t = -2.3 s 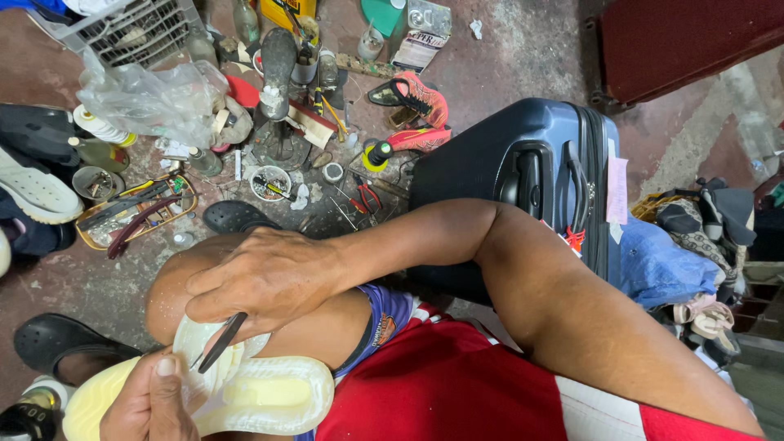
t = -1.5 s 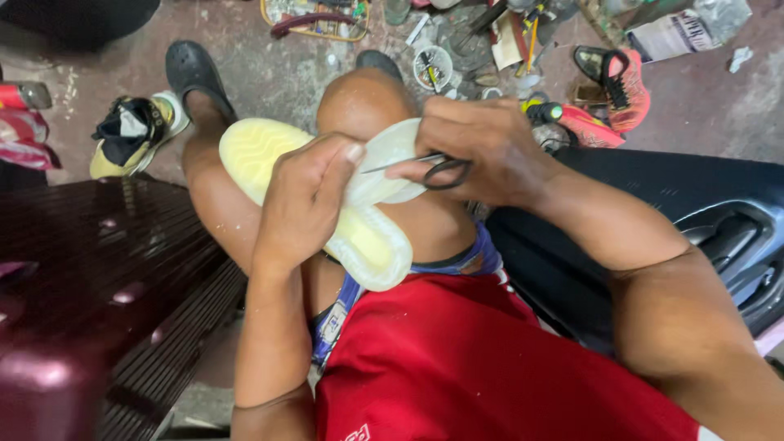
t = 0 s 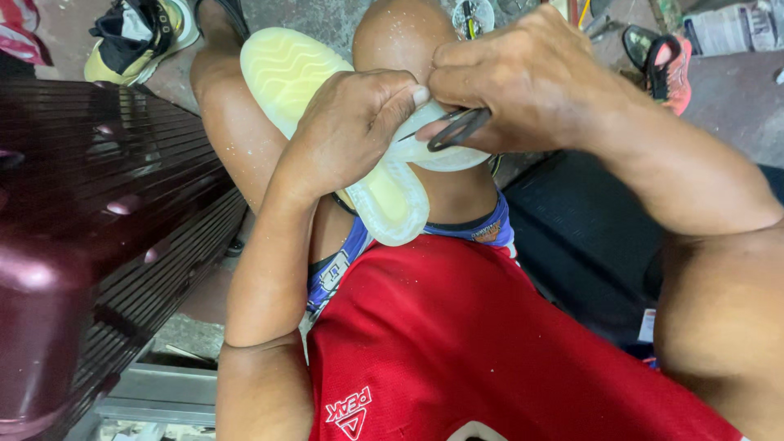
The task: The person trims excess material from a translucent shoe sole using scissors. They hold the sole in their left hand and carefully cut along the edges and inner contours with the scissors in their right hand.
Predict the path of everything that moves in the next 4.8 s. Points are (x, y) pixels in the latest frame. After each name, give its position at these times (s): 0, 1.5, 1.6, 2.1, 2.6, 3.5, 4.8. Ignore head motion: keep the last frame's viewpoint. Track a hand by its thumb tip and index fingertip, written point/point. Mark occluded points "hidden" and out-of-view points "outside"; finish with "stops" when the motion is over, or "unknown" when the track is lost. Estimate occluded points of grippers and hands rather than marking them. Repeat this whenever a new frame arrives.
translucent shoe sole: (431, 137) (445, 164) (447, 163) (403, 156) (348, 156) (336, 175) (334, 152)
black-handled scissors: (447, 127) (459, 147) (458, 147) outside (510, 41) hidden (469, 135)
left hand: (419, 88)/(399, 110) (427, 121)/(422, 134) (434, 122)/(426, 135) (401, 195)/(391, 158) (258, 136)/(234, 102) (226, 52)/(226, 44) (222, 64)/(237, 101)
right hand: (424, 138)/(448, 96) (446, 164)/(472, 126) (442, 160)/(469, 125) (548, 30)/(577, 21) (494, 43)/(497, 56) (458, 151)/(469, 159) (457, 139)/(463, 138)

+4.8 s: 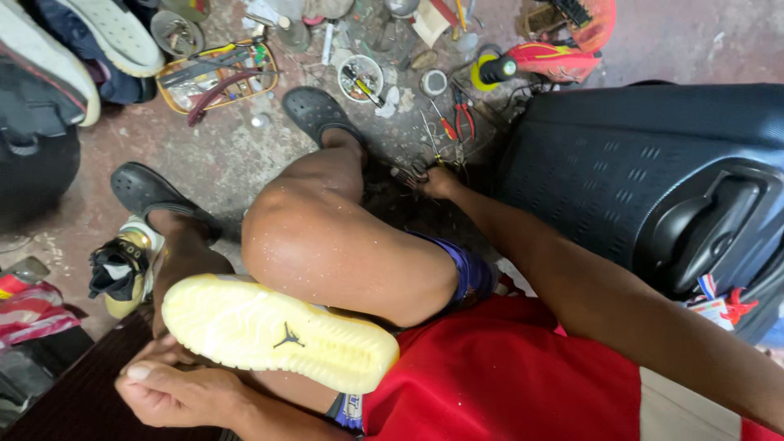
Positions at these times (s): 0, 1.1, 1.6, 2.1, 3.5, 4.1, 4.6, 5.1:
translucent shoe sole: (282, 333) (295, 322) (295, 335) (280, 350) (284, 347) (297, 372) (291, 357) (300, 347)
black thread spool with yellow base: (494, 70) (494, 70) (494, 70) (494, 70) (498, 65) (454, 36) outside (392, 33)
left hand: (137, 364)/(174, 363) (165, 277)/(163, 262) (183, 302)/(179, 290) (162, 338)/(159, 321) (182, 308)/(171, 296) (202, 328)/(182, 314) (197, 325)/(182, 316) (199, 307)/(184, 293)
right hand: (401, 187)/(407, 178) (418, 209)/(422, 197) (411, 229)/(415, 220) (437, 134)/(448, 127) (498, 51)/(532, 23) (485, 10)/(479, 15) outside outside

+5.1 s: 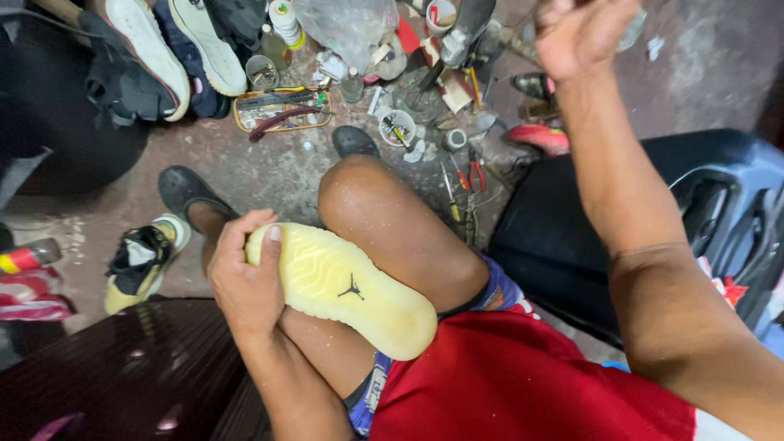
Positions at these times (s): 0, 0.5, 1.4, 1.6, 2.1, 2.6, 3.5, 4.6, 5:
translucent shoe sole: (343, 289) (340, 276) (341, 259) (340, 262) (345, 274) (342, 279) (339, 276) (331, 279) (329, 277)
black thread spool with yellow base: (439, 92) (343, 118) (330, 137) (334, 131) (331, 137) stops
left hand: (272, 230)/(264, 216) (278, 217)/(269, 203) (279, 208)/(270, 193) (278, 210)/(270, 195) (281, 216)/(274, 199) (277, 219)/(271, 201) (273, 207)/(271, 194) (261, 233)/(256, 209) (260, 234)/(253, 207)
right hand: outside (342, 132)/(340, 101) (333, 150)/(319, 126) (337, 148)/(319, 124) (333, 128)/(330, 100) (423, 125)/(407, 115) (381, 233)/(372, 170) (376, 199)/(350, 162) (363, 215)/(344, 158)

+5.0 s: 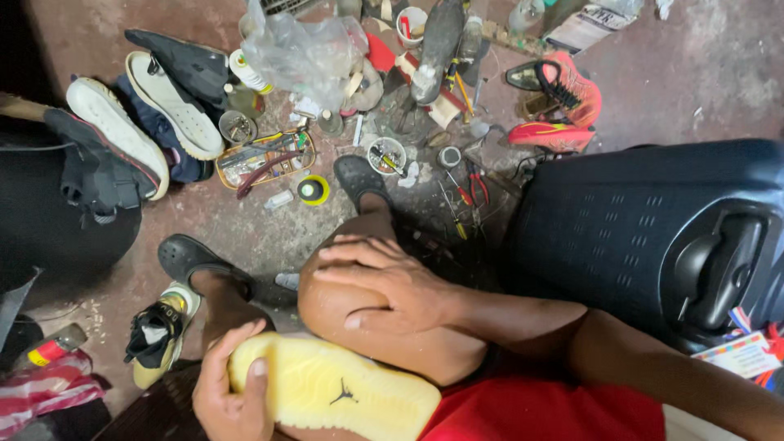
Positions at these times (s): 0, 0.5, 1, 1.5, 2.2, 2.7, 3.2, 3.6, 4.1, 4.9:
translucent shoe sole: (336, 390) (337, 409) (339, 393) (342, 381) hidden hidden hidden (332, 385) (330, 408) outside
left hand: (257, 364)/(245, 335) (264, 364)/(253, 339) (262, 349)/(252, 326) (262, 342)/(253, 319) unknown
right hand: (355, 328)/(323, 273) (350, 328)/(322, 262) outside (343, 219)/(334, 192) outside outside outside (442, 186)/(412, 165) (351, 206)/(327, 196) (291, 187)/(278, 179)

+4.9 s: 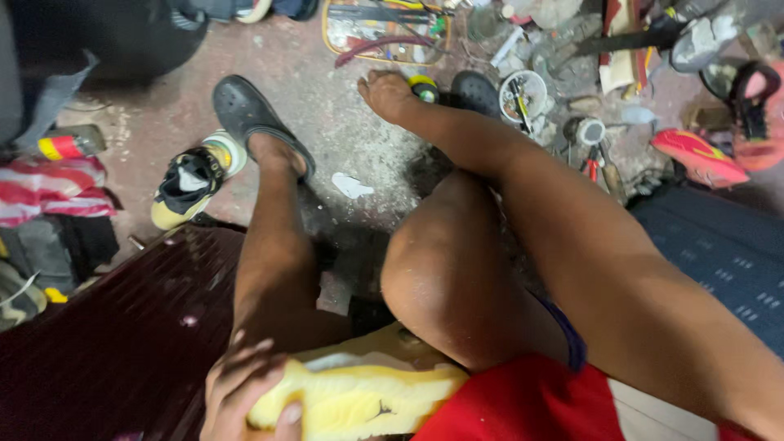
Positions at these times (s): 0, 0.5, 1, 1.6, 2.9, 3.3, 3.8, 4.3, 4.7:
translucent shoe sole: (361, 399) (373, 379) (402, 325) (402, 319) (363, 338) (352, 363) (408, 384) (342, 314) (306, 313)
small clear bottle with white cap: (356, 102) (362, 99) (448, 69) (443, 62) (427, 139) stops
shoe with pale yellow midsole: (368, 352) (379, 333) (409, 281) (408, 274) hidden hidden (406, 372) stops
left hand: (289, 398)/(271, 375) (301, 369)/(278, 350) (340, 295)/(323, 268) (342, 295)/(321, 266) (392, 400)/(392, 376) (396, 428)/(385, 389) outside/(338, 410) (321, 414)/(317, 370) (333, 400)/(319, 374)
right hand: (367, 90)/(356, 75) (362, 120)/(356, 89) (446, 76)/(448, 51) (440, 79)/(457, 37) (426, 375)/(414, 343) (416, 381)/(402, 346) (431, 370)/(411, 343) (385, 327)/(376, 302) (379, 345)/(380, 329)

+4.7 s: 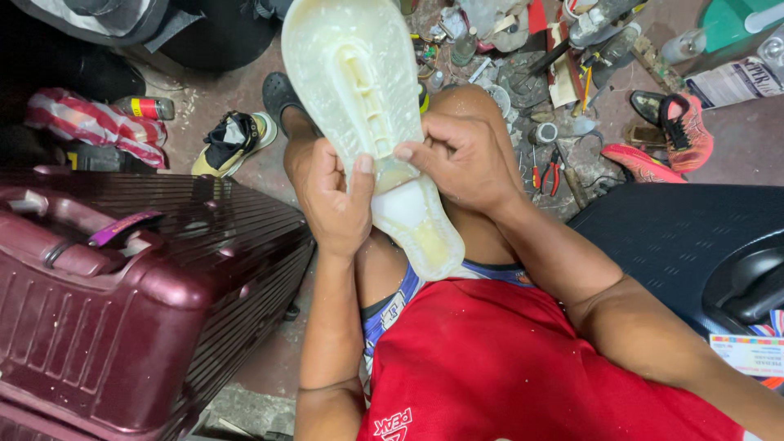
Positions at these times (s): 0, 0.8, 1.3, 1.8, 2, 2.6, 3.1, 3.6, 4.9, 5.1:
translucent shoe sole: (355, 86) (282, 137) hidden hidden hidden (345, 115) (331, 122) (327, 134) stops
black-handled scissors: hidden (519, 186) (519, 186) (532, 158) (538, 144) (565, 85) (446, 138) (422, 179) (432, 168) (425, 166)
left hand: (369, 157)/(359, 139) (302, 160)/(285, 126) (390, 149)/(379, 122) (518, 172)/(514, 150) (485, 119)/(479, 100) (333, 116)/(342, 89) (315, 130)/(320, 95) (309, 143)/(311, 108) (308, 139)/(316, 105) (307, 135)/(327, 98)
right hand: (403, 155)/(404, 148) (504, 145)/(502, 144) (498, 202)/(500, 194) (504, 229)/(508, 225) (492, 232)/(495, 226) (554, 90)/(556, 82) (453, 149)/(454, 123) (426, 170)/(440, 158) (415, 154)/(429, 153) (410, 165)/(427, 170)

